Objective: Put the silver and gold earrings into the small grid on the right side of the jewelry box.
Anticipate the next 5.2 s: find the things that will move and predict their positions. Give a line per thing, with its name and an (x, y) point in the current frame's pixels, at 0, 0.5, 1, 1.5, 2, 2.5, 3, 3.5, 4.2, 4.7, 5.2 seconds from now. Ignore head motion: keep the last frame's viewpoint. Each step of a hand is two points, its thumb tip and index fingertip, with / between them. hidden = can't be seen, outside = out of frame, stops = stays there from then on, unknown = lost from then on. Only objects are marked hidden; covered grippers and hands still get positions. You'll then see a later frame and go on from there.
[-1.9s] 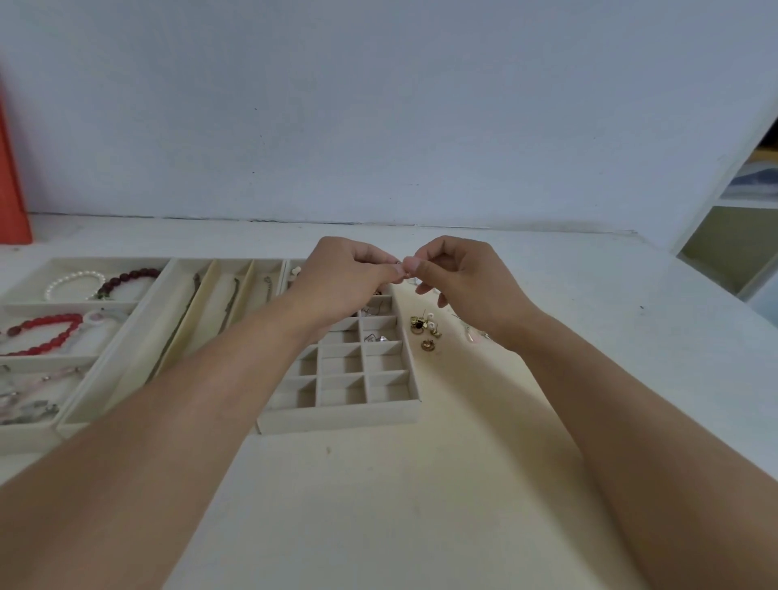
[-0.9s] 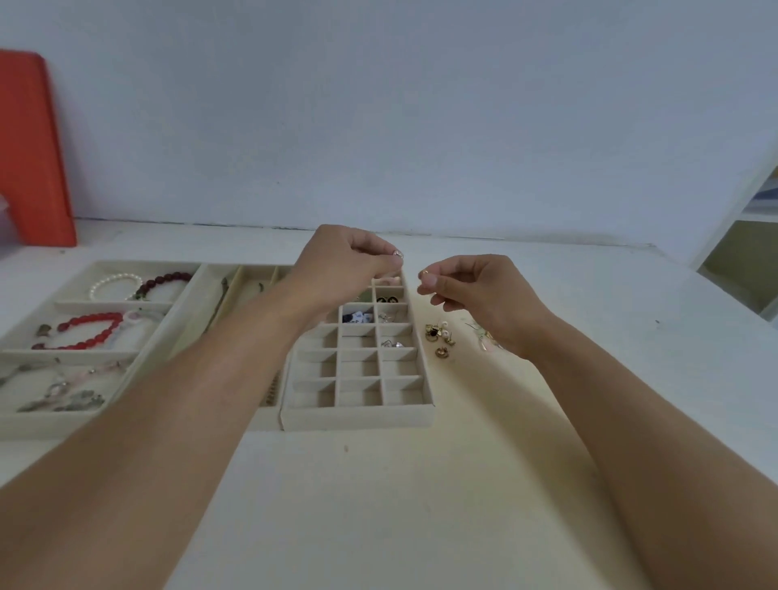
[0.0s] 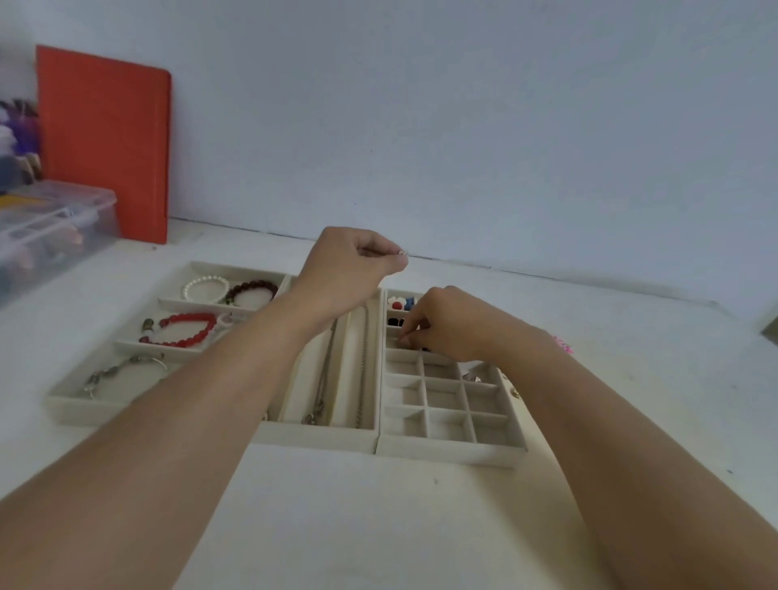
silver and gold square earring: (402, 253) (403, 256) (404, 260) (411, 277) (416, 285) (415, 270) (409, 285) (414, 286) (409, 292) (404, 304) (399, 342)
left hand: (406, 257)/(405, 257) (406, 263)/(406, 261) (407, 266)/(406, 265) (413, 279)/(414, 279) (409, 279)/(417, 289) (407, 270)/(417, 282) (408, 278)/(405, 284) (408, 279)/(408, 285) (406, 282)/(407, 289) (402, 302)/(398, 310) (393, 282)/(396, 288)
right hand: (399, 336)/(398, 340) (402, 333)/(402, 334) (402, 333)/(402, 334) (408, 298)/(412, 288) (410, 295)/(406, 284) (411, 278)/(417, 278) (414, 312)/(413, 283) (409, 299)/(416, 299) (416, 296)/(410, 301) (405, 306)/(411, 309) (397, 338)/(401, 339)

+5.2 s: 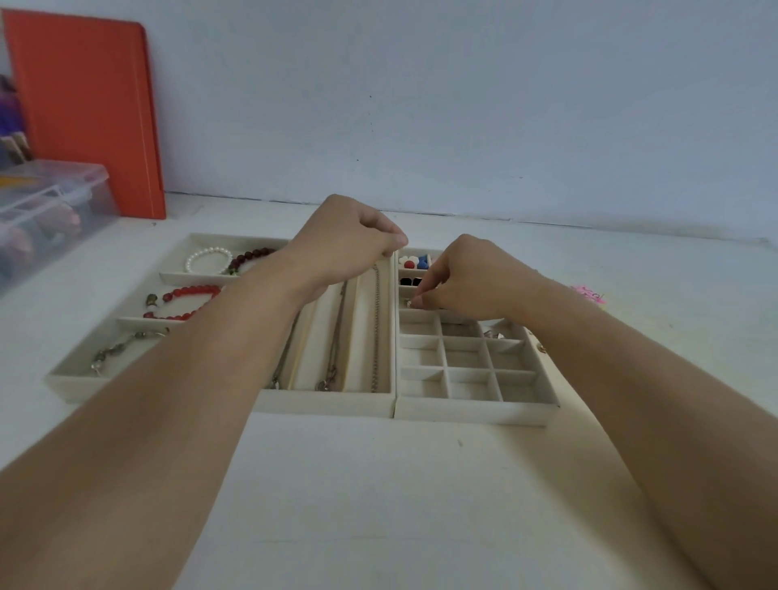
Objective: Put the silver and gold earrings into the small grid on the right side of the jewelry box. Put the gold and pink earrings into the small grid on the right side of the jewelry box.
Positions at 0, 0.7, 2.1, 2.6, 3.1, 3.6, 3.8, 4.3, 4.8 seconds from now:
gold and pink earring: hidden hidden hidden (555, 314) (574, 278) (574, 263) (567, 266) (551, 274) (537, 281)
gold and pink earring: (547, 323) (547, 323) (547, 323) (547, 323) (547, 323) (547, 323) (547, 323) (542, 323) (561, 286)
left hand: (403, 236)/(406, 243) (408, 240)/(412, 244) (535, 283)/(547, 279) (544, 291)/(549, 284) (576, 292)/(567, 287) (591, 278)/(563, 270) (553, 260)/(531, 264) (550, 270)/(533, 267) (541, 297)/(542, 282)
right hand: (411, 298)/(415, 299) (414, 294)/(423, 300) (543, 321)/(540, 313) (557, 310)/(553, 309) (572, 274)/(572, 276) (574, 270)/(568, 261) (563, 298)/(557, 294) (536, 321)/(532, 316) (560, 290)/(560, 287)

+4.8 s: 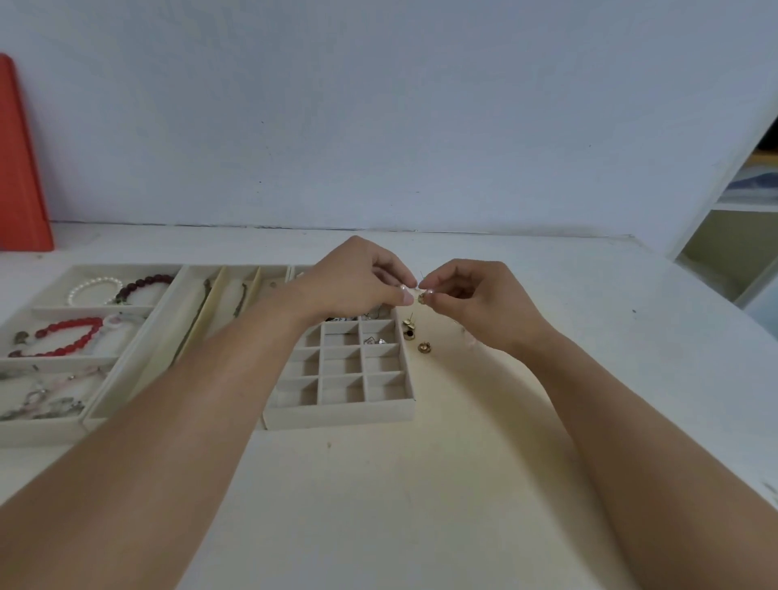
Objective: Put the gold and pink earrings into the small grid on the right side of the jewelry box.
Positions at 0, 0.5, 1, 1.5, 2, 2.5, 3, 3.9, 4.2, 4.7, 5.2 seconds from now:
gold and pink earring: (422, 292) (429, 283) (423, 282) (421, 289) (416, 291) (401, 291) (280, 328) (288, 342) stops
left hand: (411, 302)/(412, 289) (419, 289)/(420, 287) (417, 289)/(418, 287) (417, 289)/(417, 292) (414, 292)/(416, 297) (334, 273)/(336, 271) (295, 273)/(285, 275) (289, 271)/(283, 270) stops
right hand: (428, 295)/(426, 292) (430, 287)/(433, 283) (435, 288)/(428, 285) (432, 293)/(423, 291) (419, 296)/(420, 297) (407, 291)/(410, 298) (285, 333)/(289, 333) (289, 336)/(308, 338) (302, 338)/(304, 339) (295, 335)/(301, 335) (296, 336)/(299, 338)

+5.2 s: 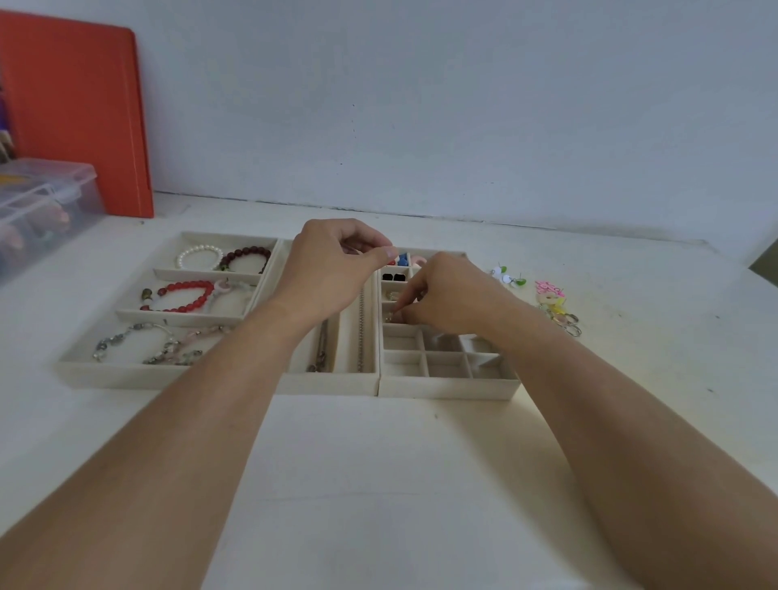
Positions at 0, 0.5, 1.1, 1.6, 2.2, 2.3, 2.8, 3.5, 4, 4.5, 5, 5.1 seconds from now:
gold and pink earring: hidden hidden (402, 256) (401, 253) (404, 258) (402, 259) (415, 249) (413, 258) (408, 265) (412, 256) (405, 306) (403, 311)
left hand: (395, 247)/(391, 249) (395, 247)/(391, 249) (407, 257)/(399, 253) (397, 252)/(399, 255) (398, 254)/(403, 258) (397, 250)/(405, 257) (400, 254)/(409, 257) (407, 266)/(411, 261) (406, 255)/(406, 262) (404, 259)/(406, 264) (382, 238)/(390, 246) (381, 236)/(387, 242)
right hand: (392, 313)/(394, 315) (390, 306)/(396, 312) (397, 277)/(402, 242) (402, 281)/(410, 253) (405, 274)/(405, 267) (404, 266)/(407, 262) (413, 255)/(416, 244) (422, 257)/(418, 247) (418, 260)/(419, 259) (415, 263)/(411, 257) (412, 307)/(406, 304) (408, 309)/(401, 310)

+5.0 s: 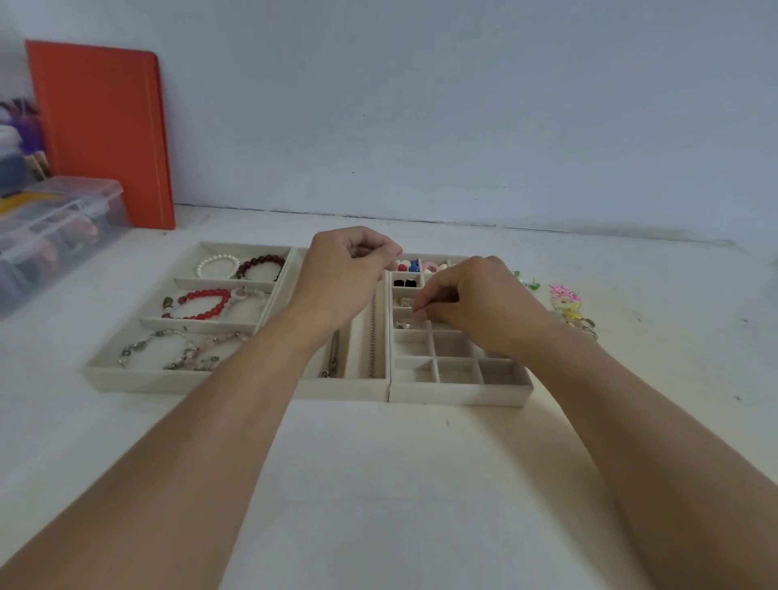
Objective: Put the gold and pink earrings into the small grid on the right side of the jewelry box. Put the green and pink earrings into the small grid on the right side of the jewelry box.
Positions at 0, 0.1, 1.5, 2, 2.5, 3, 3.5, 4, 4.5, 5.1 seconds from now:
green and pink flower earring: hidden hidden hidden hidden hidden (518, 275) (518, 275) (519, 277) (520, 279) (490, 260)
left hand: (392, 245)/(400, 252) (391, 243)/(397, 249) (387, 246)/(392, 252) (386, 247)/(391, 251) (386, 246)/(401, 258) (428, 274)/(432, 277) (495, 264)/(496, 267) (483, 263)/(479, 264) (491, 266)/(490, 267) (503, 269)/(498, 257)
right hand: (423, 313)/(417, 310) (419, 315)/(412, 316) (434, 306)/(409, 319) (432, 308)/(413, 323) (506, 244)/(483, 247) (551, 284)/(536, 281) (528, 291)/(507, 281) (504, 288)/(487, 279) (507, 288)/(513, 264) (523, 237)/(515, 253)

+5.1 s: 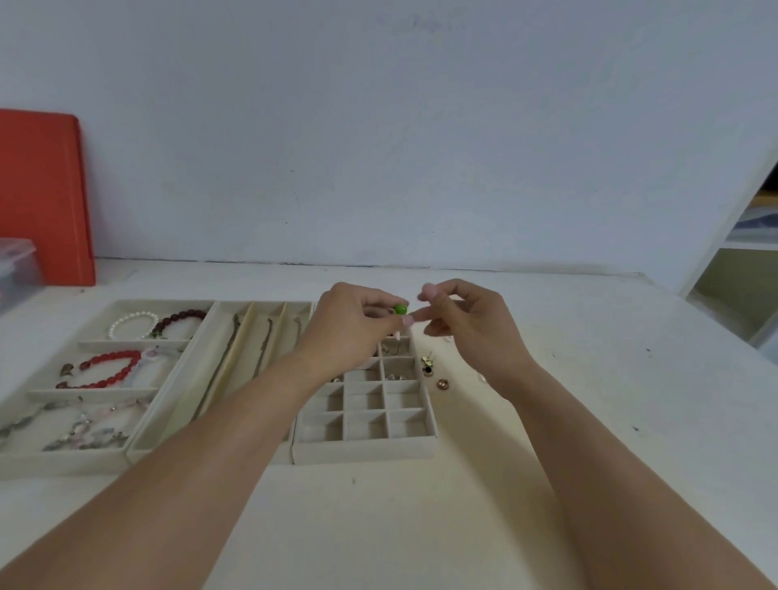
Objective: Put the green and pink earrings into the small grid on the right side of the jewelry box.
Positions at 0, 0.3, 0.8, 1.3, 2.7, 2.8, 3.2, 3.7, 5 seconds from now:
green and pink flower earring: (400, 310) (388, 306) (388, 309) (388, 314) (368, 319) (365, 319) (334, 319) (341, 308) (346, 313)
green and pink flower earring: (453, 329) (453, 329) (451, 335) (429, 330) (386, 337) (382, 337) (368, 358) (357, 372) (362, 375)
left hand: (413, 318)/(409, 307) (407, 318)/(399, 309) (402, 327)/(399, 319) (410, 325)/(403, 318) (388, 313)/(386, 318) (384, 315)/(381, 318) (353, 310)/(353, 311) (360, 293)/(360, 297) (361, 298)/(361, 300)
right hand: (427, 288)/(424, 302) (457, 317)/(453, 310) (453, 329)/(448, 326) (430, 319)/(428, 316) (390, 327)/(395, 310) (383, 327)/(387, 315) (369, 353)/(370, 345) (364, 367)/(354, 361) (387, 336)/(383, 339)

